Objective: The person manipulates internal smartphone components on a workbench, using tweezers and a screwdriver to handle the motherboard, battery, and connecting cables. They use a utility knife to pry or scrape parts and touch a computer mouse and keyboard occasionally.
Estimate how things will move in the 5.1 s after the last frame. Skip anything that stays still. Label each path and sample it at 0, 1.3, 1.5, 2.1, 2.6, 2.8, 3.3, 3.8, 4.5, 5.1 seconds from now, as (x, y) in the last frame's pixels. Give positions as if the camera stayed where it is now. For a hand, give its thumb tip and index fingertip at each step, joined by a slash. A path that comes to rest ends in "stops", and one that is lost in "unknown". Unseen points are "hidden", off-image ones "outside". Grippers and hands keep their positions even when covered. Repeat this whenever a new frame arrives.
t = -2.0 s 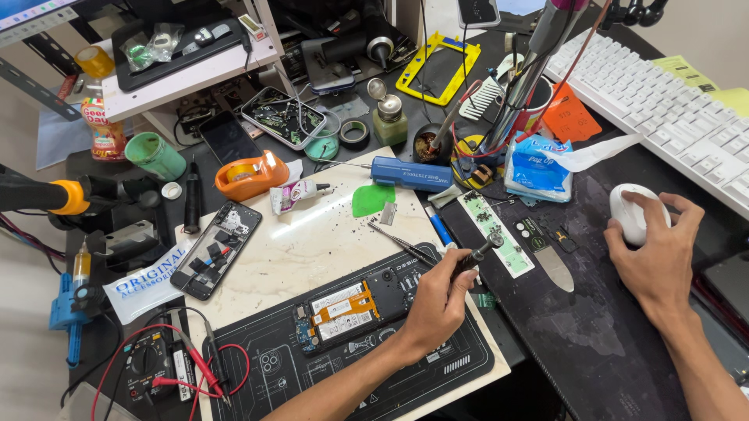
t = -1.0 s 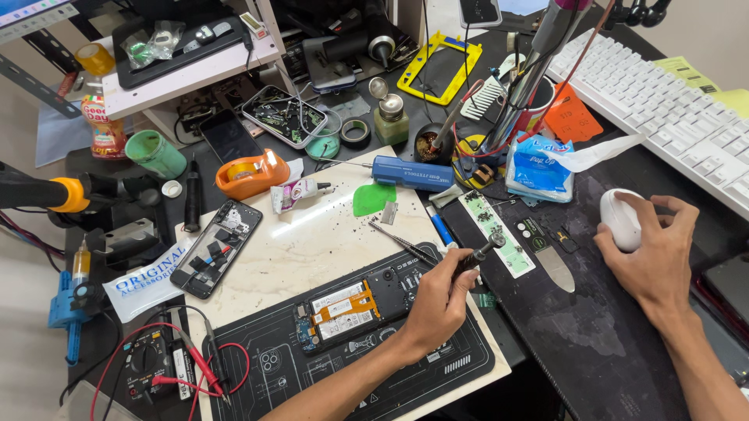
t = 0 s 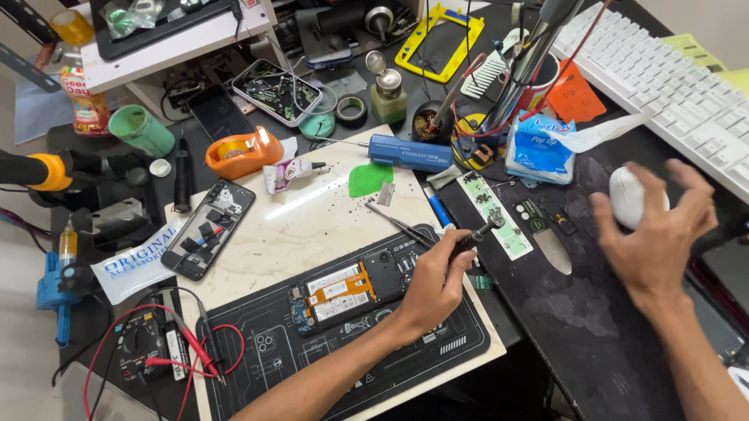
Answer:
black precision screwdriver: (477, 235) (377, 236) (376, 238) (375, 239) (376, 241) (378, 234) (385, 234) (378, 242) (382, 237) (382, 238)
left hand: (470, 253)/(473, 240) (367, 249)/(370, 226) (371, 250)/(373, 229) (377, 252)/(375, 233) (376, 255)/(377, 237) (375, 257)/(375, 239) (234, 322)/(243, 310) (300, 413)/(305, 403) (356, 376)/(353, 368) (371, 259)/(374, 247)
right hand: (597, 200)/(632, 174) (388, 237)/(390, 216) (382, 243)/(389, 219) (383, 241)/(384, 227) (383, 240)/(384, 223) (384, 242)/(384, 225) (375, 245)/(381, 226) (379, 238)/(378, 223) (383, 242)/(383, 223) (388, 239)/(387, 220)

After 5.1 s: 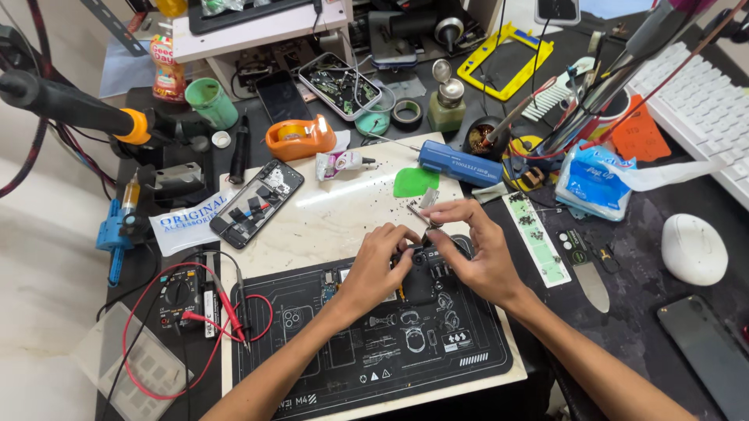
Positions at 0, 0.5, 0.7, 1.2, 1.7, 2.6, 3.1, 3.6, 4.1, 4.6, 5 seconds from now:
black precision screwdriver: (429, 234) (431, 232) (428, 234) (496, 196) (603, 161) (483, 205) (448, 243) (445, 250) (446, 249) (442, 255) (448, 259)
opened smartphone with white battery and orange flex cable: (377, 283) (377, 283) (377, 283) (377, 283) (377, 283) (377, 283) (382, 287) (387, 272) (386, 272) (382, 270) (386, 275)
left hand: (411, 254)/(416, 243) (417, 257)/(418, 247) (420, 258)/(419, 247) (435, 242)/(430, 238) (549, 254)/(542, 248) (391, 250)/(411, 239) (409, 306)/(406, 252) (418, 287)/(404, 245) (419, 286)/(408, 247) (437, 290)/(431, 247) (440, 289)/(433, 253)
right hand: (435, 236)/(438, 218) (436, 233)/(439, 214) (435, 232)/(436, 214) (505, 188)/(519, 172) (606, 147)/(621, 127) (488, 198)/(501, 180) (458, 237)/(464, 220) (453, 248)/(457, 232) (453, 251)/(457, 236) (450, 248)/(463, 236) (461, 253)/(463, 245)

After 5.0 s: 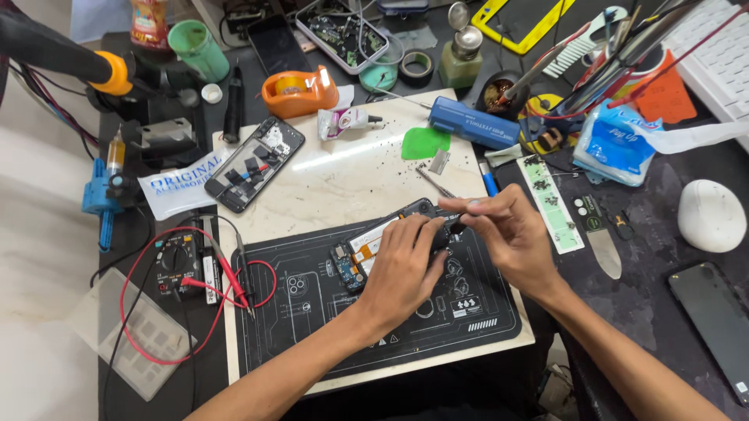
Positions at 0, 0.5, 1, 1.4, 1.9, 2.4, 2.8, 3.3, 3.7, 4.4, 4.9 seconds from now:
black precision screwdriver: (456, 227) (457, 220) (455, 223) (453, 226) (452, 223) (457, 221) (453, 224) (452, 219) (455, 222) (521, 188) (633, 165)
left hand: (445, 258)/(439, 220) (451, 245)/(448, 219) (450, 243)/(446, 224) (450, 243)/(444, 228) (451, 245)/(444, 229) (450, 244)/(442, 229) (450, 243)/(445, 228) (451, 245)/(444, 229) (452, 245)/(454, 213) (453, 239)/(447, 233) (504, 226)/(495, 221)
right hand: (470, 221)/(473, 212) (468, 220)/(466, 209) (466, 224)/(462, 214) (462, 228)/(459, 215) (467, 223)/(463, 210) (461, 227)/(472, 210) (462, 228)/(465, 209) (461, 229)/(468, 210) (464, 230)/(463, 211) (535, 184)/(547, 163) (637, 160)/(646, 136)

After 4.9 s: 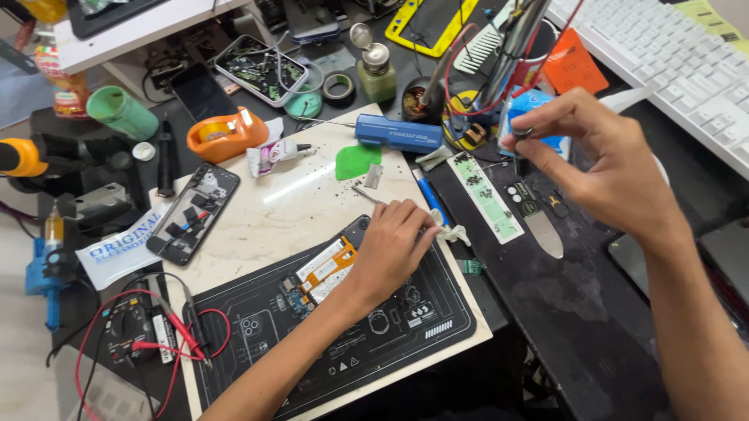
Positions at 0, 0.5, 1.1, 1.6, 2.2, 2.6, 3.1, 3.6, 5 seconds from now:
black precision screwdriver: (521, 156) (551, 136) (549, 138) (539, 148) (415, 236) (403, 236) (402, 242) (400, 244) (477, 237)
left hand: (437, 230)/(429, 226) (489, 213)/(482, 210) (483, 220)/(505, 211) (478, 246)/(497, 228) (346, 255)/(355, 240) (366, 260)/(368, 240) (403, 273)/(399, 249) (402, 271)/(397, 250) (473, 263)/(468, 239)
right hand: (524, 151)/(525, 128) (553, 129)/(556, 112) (547, 132)/(548, 111) (537, 142)/(538, 119) (426, 228)/(425, 212) (408, 257)/(407, 210) (401, 265)/(409, 219) (399, 267)/(403, 214) (594, 189)/(622, 168)

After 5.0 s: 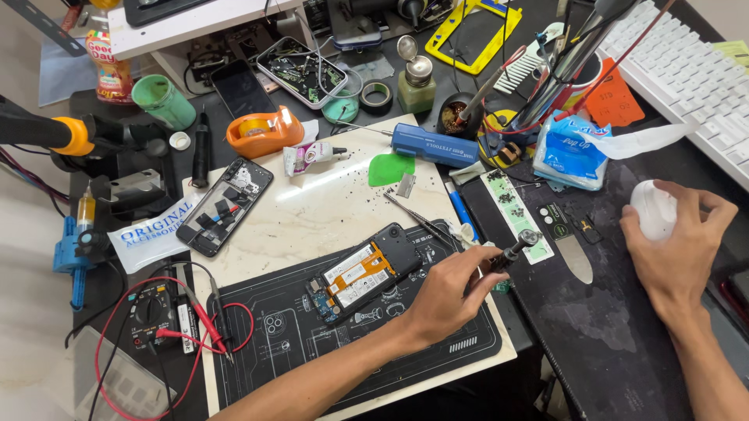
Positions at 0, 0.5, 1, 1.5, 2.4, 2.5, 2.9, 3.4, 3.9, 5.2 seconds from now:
black precision screwdriver: (509, 254) (509, 253) (508, 253) (507, 250) (506, 250) (506, 250) (507, 249) (498, 234) (443, 230) (407, 263)
left hand: (504, 280)/(500, 255) (503, 279)/(498, 255) (503, 279)/(499, 255) (501, 277)/(498, 254) (502, 278)/(496, 254) (502, 277)/(497, 255) (502, 277)/(498, 253) (494, 262)/(490, 241) (389, 247)/(400, 218) (382, 261)/(389, 252)
right hand: (630, 218)/(661, 199) (633, 219)/(658, 203) (633, 221)/(656, 205) (631, 220)/(657, 202) (631, 222)/(655, 203) (630, 220)/(655, 203) (629, 216)/(665, 201) (520, 261)/(523, 228) (429, 250)/(421, 214) (409, 279)/(421, 248)

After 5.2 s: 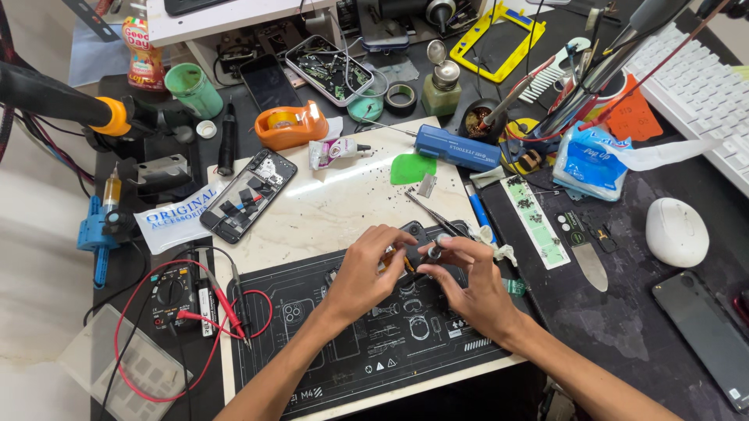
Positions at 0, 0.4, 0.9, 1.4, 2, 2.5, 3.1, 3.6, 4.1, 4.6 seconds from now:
left hand: (403, 252)/(411, 244) (406, 258)/(411, 251) (405, 256)/(411, 252) (412, 277)/(411, 264) (418, 274)/(416, 257) stops
right hand: (429, 272)/(445, 241) (429, 269)/(446, 241) (429, 268)/(447, 237) (411, 280)/(438, 248) (428, 259)/(425, 248) (425, 261)/(425, 247) (413, 269)/(426, 253) (427, 262)/(424, 248) (423, 265)/(423, 252) (421, 267)/(424, 254)

